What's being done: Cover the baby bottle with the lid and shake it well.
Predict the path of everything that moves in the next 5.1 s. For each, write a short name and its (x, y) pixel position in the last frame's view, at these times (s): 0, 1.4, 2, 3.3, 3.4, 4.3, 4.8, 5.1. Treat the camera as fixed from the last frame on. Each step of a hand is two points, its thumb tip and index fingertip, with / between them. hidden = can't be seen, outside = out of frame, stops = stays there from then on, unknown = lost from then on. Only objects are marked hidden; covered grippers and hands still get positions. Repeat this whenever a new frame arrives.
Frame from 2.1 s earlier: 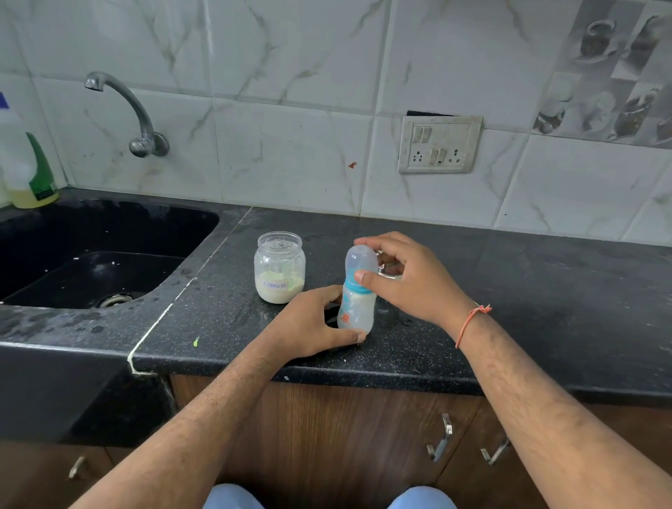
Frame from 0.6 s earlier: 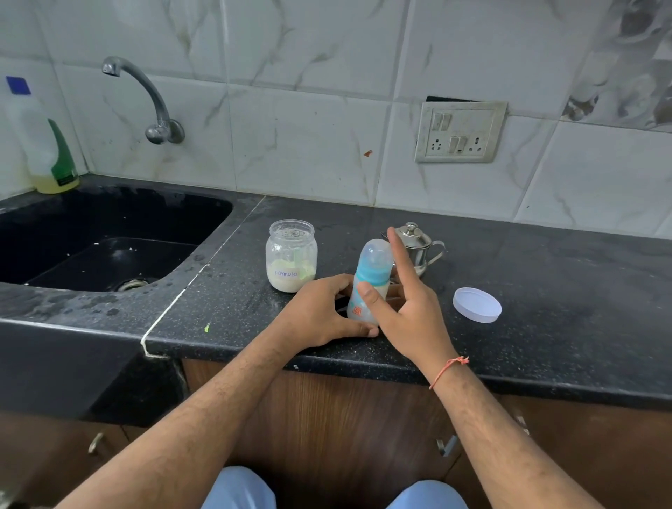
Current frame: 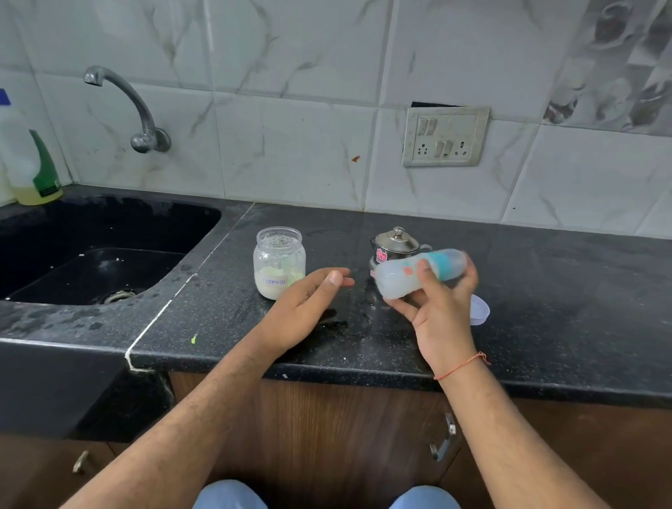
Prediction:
baby bottle with blue collar: (420, 273) (410, 272) (387, 289) (413, 271) (396, 283) (416, 275) (403, 282) (388, 288)
right hand: (411, 271)/(437, 252) (400, 271)/(428, 250) (390, 279)/(413, 251) (410, 268)/(428, 250) (401, 272)/(421, 250) (410, 269)/(431, 253) (404, 273)/(424, 253) (393, 277)/(414, 251)

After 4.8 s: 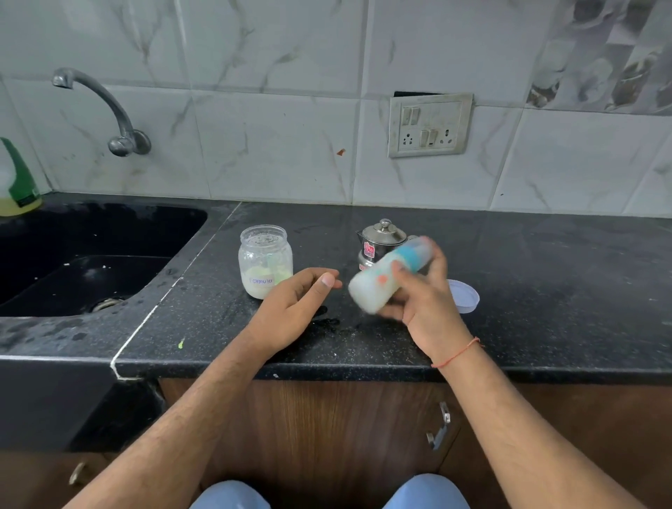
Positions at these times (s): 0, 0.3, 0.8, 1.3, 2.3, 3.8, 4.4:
baby bottle with blue collar: (391, 274) (376, 281) (387, 269) (401, 263) (380, 274) (357, 274) (347, 274)
left hand: (328, 272)/(340, 275) (328, 273)/(343, 276) (328, 273)/(342, 277) (328, 272)/(342, 275) (327, 274)/(340, 277) (341, 310)/(339, 280) (332, 305)/(343, 279)
right hand: (391, 264)/(411, 243) (380, 270)/(401, 242) (385, 265)/(409, 240) (393, 262)/(419, 241) (379, 268)/(403, 239) (364, 294)/(384, 238) (350, 297)/(354, 262)

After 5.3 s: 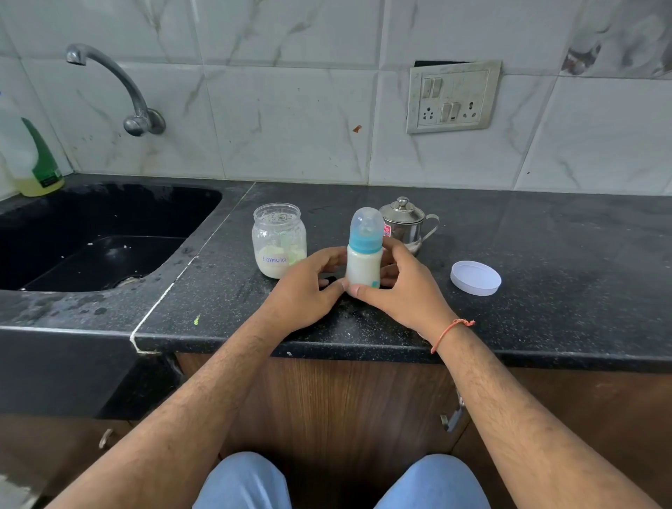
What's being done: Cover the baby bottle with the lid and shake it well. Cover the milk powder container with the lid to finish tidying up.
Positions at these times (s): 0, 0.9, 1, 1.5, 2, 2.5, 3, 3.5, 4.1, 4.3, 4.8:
baby bottle with blue collar: (364, 252) (423, 234) (405, 245) (398, 249) (408, 239) (387, 245) (358, 247) (357, 243) (349, 235) stops
left hand: (341, 283)/(346, 251) (330, 268)/(341, 250) (331, 268)/(340, 250) (329, 267)/(342, 251) (329, 266)/(341, 250) (330, 266)/(340, 249) (344, 281)/(342, 251) (340, 277)/(344, 253) (339, 268)/(342, 247) (340, 269)/(343, 248) (344, 274)/(336, 242)
right hand: (348, 290)/(368, 241) (404, 247)/(452, 211) (396, 251)/(440, 210) (392, 253)/(434, 212) (395, 251)/(439, 214) (373, 264)/(414, 204) (351, 275)/(380, 205) (355, 271)/(362, 236) (348, 264)/(356, 234) (348, 264)/(357, 234) (404, 237)/(411, 218)

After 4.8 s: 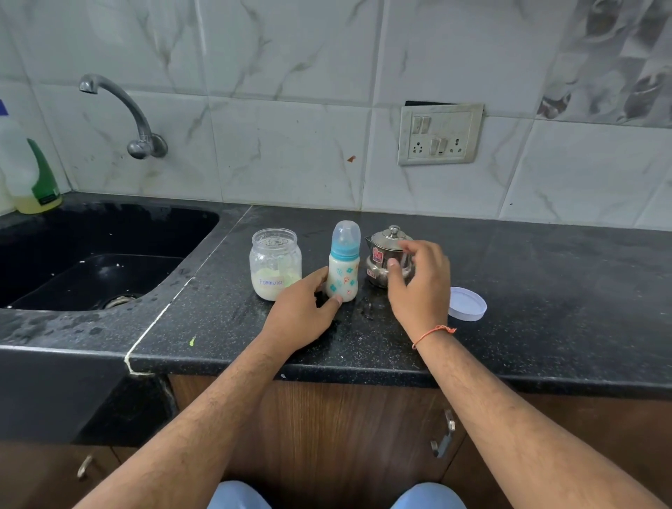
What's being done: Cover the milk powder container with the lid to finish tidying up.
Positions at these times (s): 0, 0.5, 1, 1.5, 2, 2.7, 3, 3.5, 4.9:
clear milk powder jar: (275, 265) (275, 265) (275, 265) (275, 265) (275, 265) (278, 262) (281, 278) (315, 297) (315, 300)
lavender jar lid: (466, 303) (466, 303) (466, 303) (466, 303) (466, 303) (466, 303) (465, 305) (440, 298) (295, 271)
small steel pot with lid: (390, 256) (390, 256) (393, 263) (406, 275) stops
left hand: (337, 297)/(331, 266) (335, 295)/(328, 265) (334, 294)/(328, 265) (335, 296)/(327, 267) (334, 296)/(327, 266) (308, 284)/(254, 244) (308, 298)/(279, 265) (334, 331)/(311, 275) (333, 331)/(313, 296)
right hand: (395, 264)/(402, 246) (422, 255)/(427, 233) (431, 264)/(418, 240) (446, 273)/(431, 249) (442, 269)/(437, 244) (455, 314)/(495, 285) (453, 308)/(491, 280) (433, 321)/(453, 262) (310, 282)/(284, 256)

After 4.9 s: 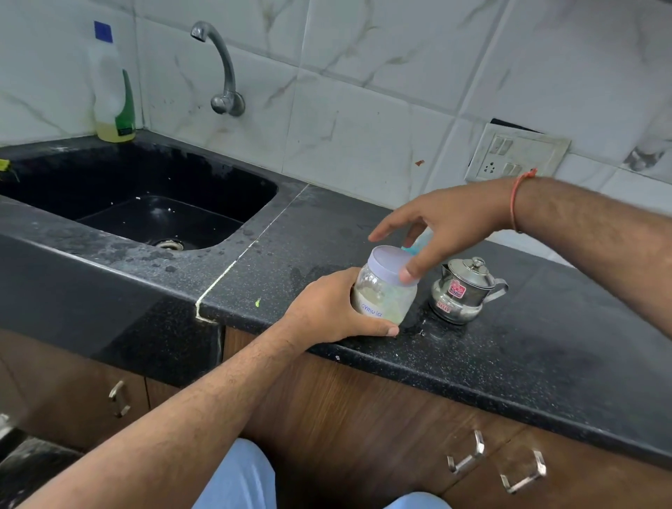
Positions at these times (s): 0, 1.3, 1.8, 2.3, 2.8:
clear milk powder jar: (383, 294) (383, 292) (382, 291) (343, 257) (357, 252)
lavender jar lid: (392, 263) (393, 263) (394, 260) (351, 231) (363, 227)
left hand: (397, 329)/(379, 289) (397, 329)/(377, 291) (394, 326)/(376, 287) (355, 293)/(324, 250) (372, 285)/(338, 254)
right hand: (399, 277)/(370, 245) (391, 282)/(367, 245) (390, 270)/(372, 236) (414, 306)/(406, 291) (427, 314)/(421, 318)

